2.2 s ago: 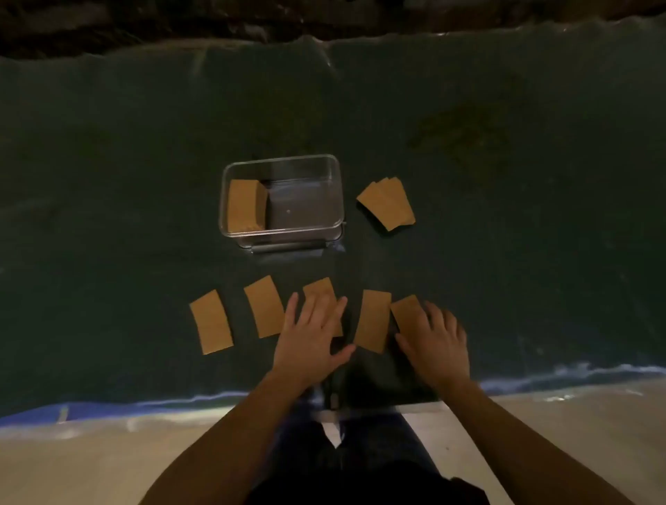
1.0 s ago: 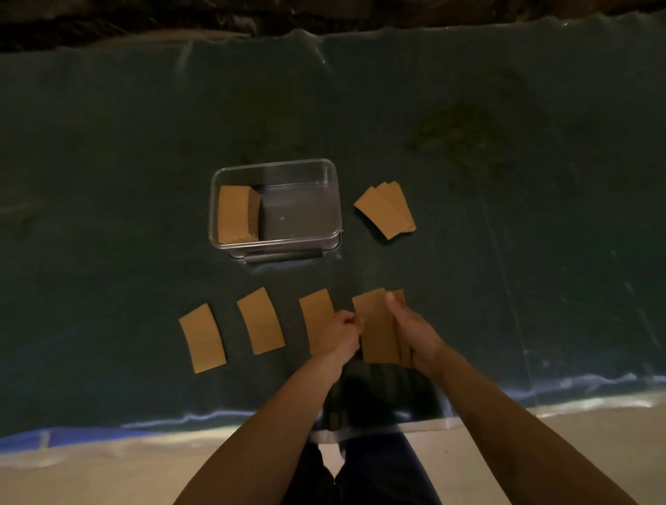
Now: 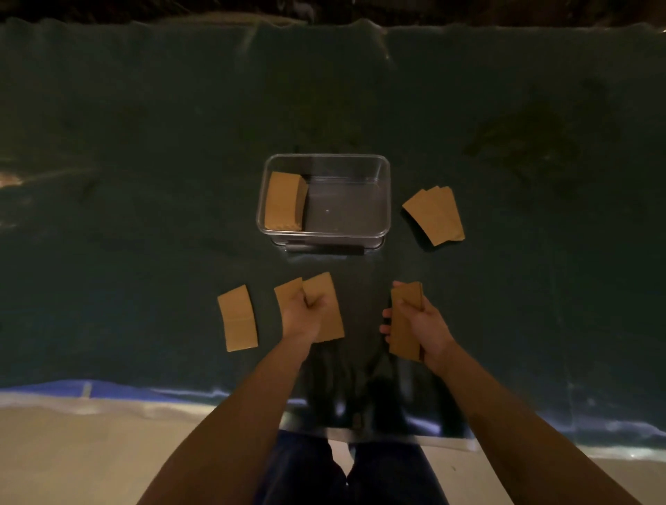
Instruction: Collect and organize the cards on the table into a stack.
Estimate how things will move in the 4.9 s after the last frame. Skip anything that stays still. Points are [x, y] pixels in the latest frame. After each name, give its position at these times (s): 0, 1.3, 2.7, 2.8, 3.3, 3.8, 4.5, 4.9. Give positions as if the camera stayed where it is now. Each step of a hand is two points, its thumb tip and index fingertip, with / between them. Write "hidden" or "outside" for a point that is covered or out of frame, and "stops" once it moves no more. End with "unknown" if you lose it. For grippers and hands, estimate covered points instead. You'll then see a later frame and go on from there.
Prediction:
stack of brown cards: [407, 321] [337, 317] [328, 325] [325, 324] [307, 316] [291, 324] [307, 317] [351, 273]
brown cardboard card: [238, 318] [238, 318] [238, 317] [254, 304] [304, 313] hidden hidden hidden
left hand: [326, 296]/[318, 299] [340, 309]/[324, 283] [237, 302]/[225, 296] [248, 293]/[243, 289] [305, 301]/[285, 285] [296, 370]/[310, 273] [314, 360]/[333, 263] [367, 319]/[375, 213]
right hand: [396, 299]/[393, 284] [326, 290]/[318, 282] [320, 289]/[316, 289] [321, 282]/[313, 287] [291, 289]/[291, 291] [282, 283]/[270, 285] [310, 252]/[294, 258] [350, 241]/[336, 244]

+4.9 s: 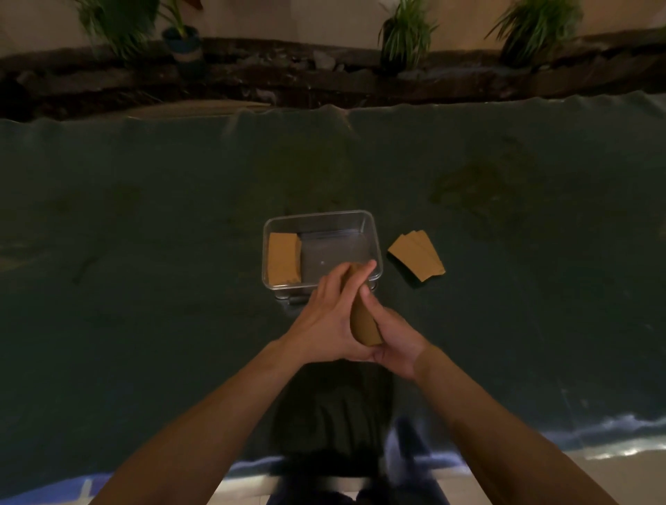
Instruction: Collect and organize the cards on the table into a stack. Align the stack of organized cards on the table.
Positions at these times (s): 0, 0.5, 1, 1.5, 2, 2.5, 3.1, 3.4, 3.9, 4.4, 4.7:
stack of brown cards: [364, 312] [428, 278] [423, 257] [415, 252] [428, 253] [428, 254] [364, 302] [292, 341] [280, 343] [277, 344] [272, 342]
fanned pile of brown cards: [417, 254] [417, 254] [417, 254] [409, 241] hidden hidden hidden hidden hidden hidden hidden
left hand: [384, 352]/[377, 258] [449, 317]/[438, 236] [410, 256]/[399, 263] [413, 253]/[403, 260] [423, 249]/[418, 253] [427, 249]/[441, 249] [371, 295]/[362, 287] [289, 323]/[292, 323] [282, 323]/[285, 327] [278, 325]/[283, 326] [273, 321]/[281, 324]
right hand: [361, 284]/[343, 290] [420, 278]/[414, 267] [427, 253]/[428, 248] [415, 258]/[427, 234] [424, 255]/[442, 241] [416, 258]/[422, 244] [355, 317]/[359, 284] [284, 355]/[282, 324] [270, 360]/[279, 329] stops

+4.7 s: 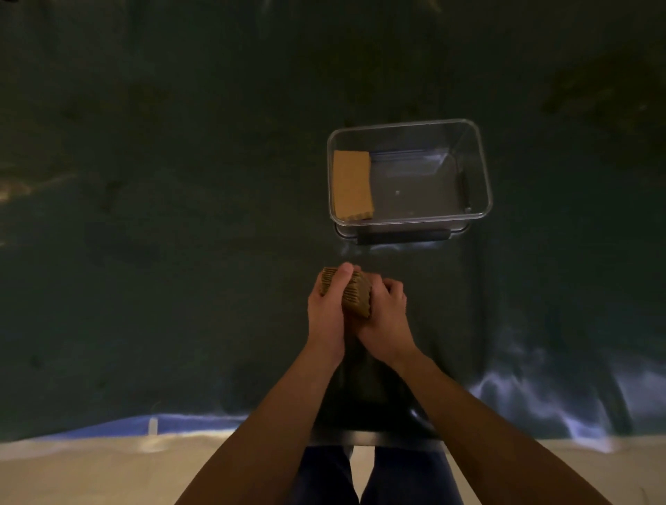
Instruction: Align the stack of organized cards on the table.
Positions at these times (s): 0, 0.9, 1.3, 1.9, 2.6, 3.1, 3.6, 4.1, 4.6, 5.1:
stack of brown cards: [347, 291] [297, 307] [297, 303] [288, 304] [291, 302] [293, 304] [295, 305] [286, 309] stops
left hand: [352, 268]/[356, 270] [269, 286]/[279, 277] [275, 285]/[265, 260] [295, 345]/[297, 297] [315, 348]/[323, 298] [230, 306]/[205, 277] [245, 295]/[250, 279] [240, 292]/[248, 279] [296, 346]/[280, 298] [302, 353]/[299, 295]
right hand: [343, 312]/[354, 277] [305, 324]/[308, 290] [299, 315]/[302, 288] [299, 314]/[303, 289] [316, 306]/[314, 291] [308, 321]/[308, 289] [309, 322]/[308, 291] [303, 320]/[301, 293] [292, 321]/[296, 290] [291, 317]/[293, 290]

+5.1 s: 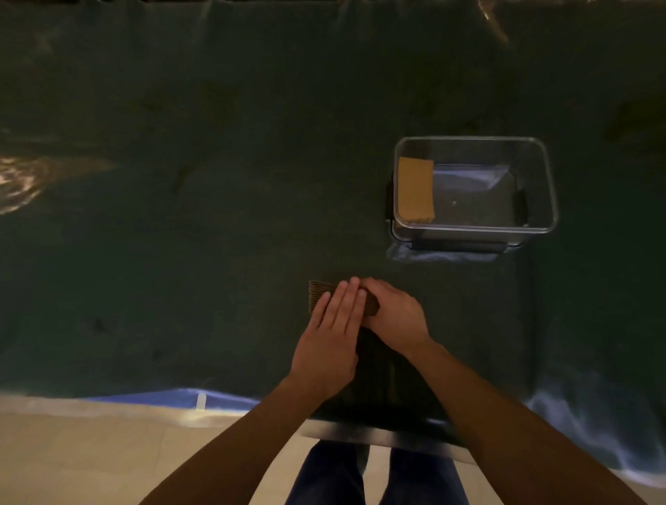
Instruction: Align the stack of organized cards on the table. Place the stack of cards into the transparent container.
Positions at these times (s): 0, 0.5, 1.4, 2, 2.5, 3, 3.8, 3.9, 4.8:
stack of brown cards: [342, 298] [375, 284] outside [607, 178] [594, 133] [537, 153] [516, 180] [506, 188] [503, 201]
left hand: [355, 347]/[359, 289] [369, 314]/[361, 279] outside/[663, 241] [534, 168]/[567, 171] [589, 130]/[578, 147] [550, 146]/[527, 151] [518, 178]/[501, 183] [512, 186]/[497, 191] [517, 199]/[473, 195]
right hand: [349, 310]/[351, 285] [387, 315]/[384, 272] [663, 210]/outside [612, 143]/[652, 91] [607, 96]/[593, 76] [549, 123]/[543, 128] [572, 153]/[548, 165] [566, 161]/[536, 177] [554, 165]/[529, 175]

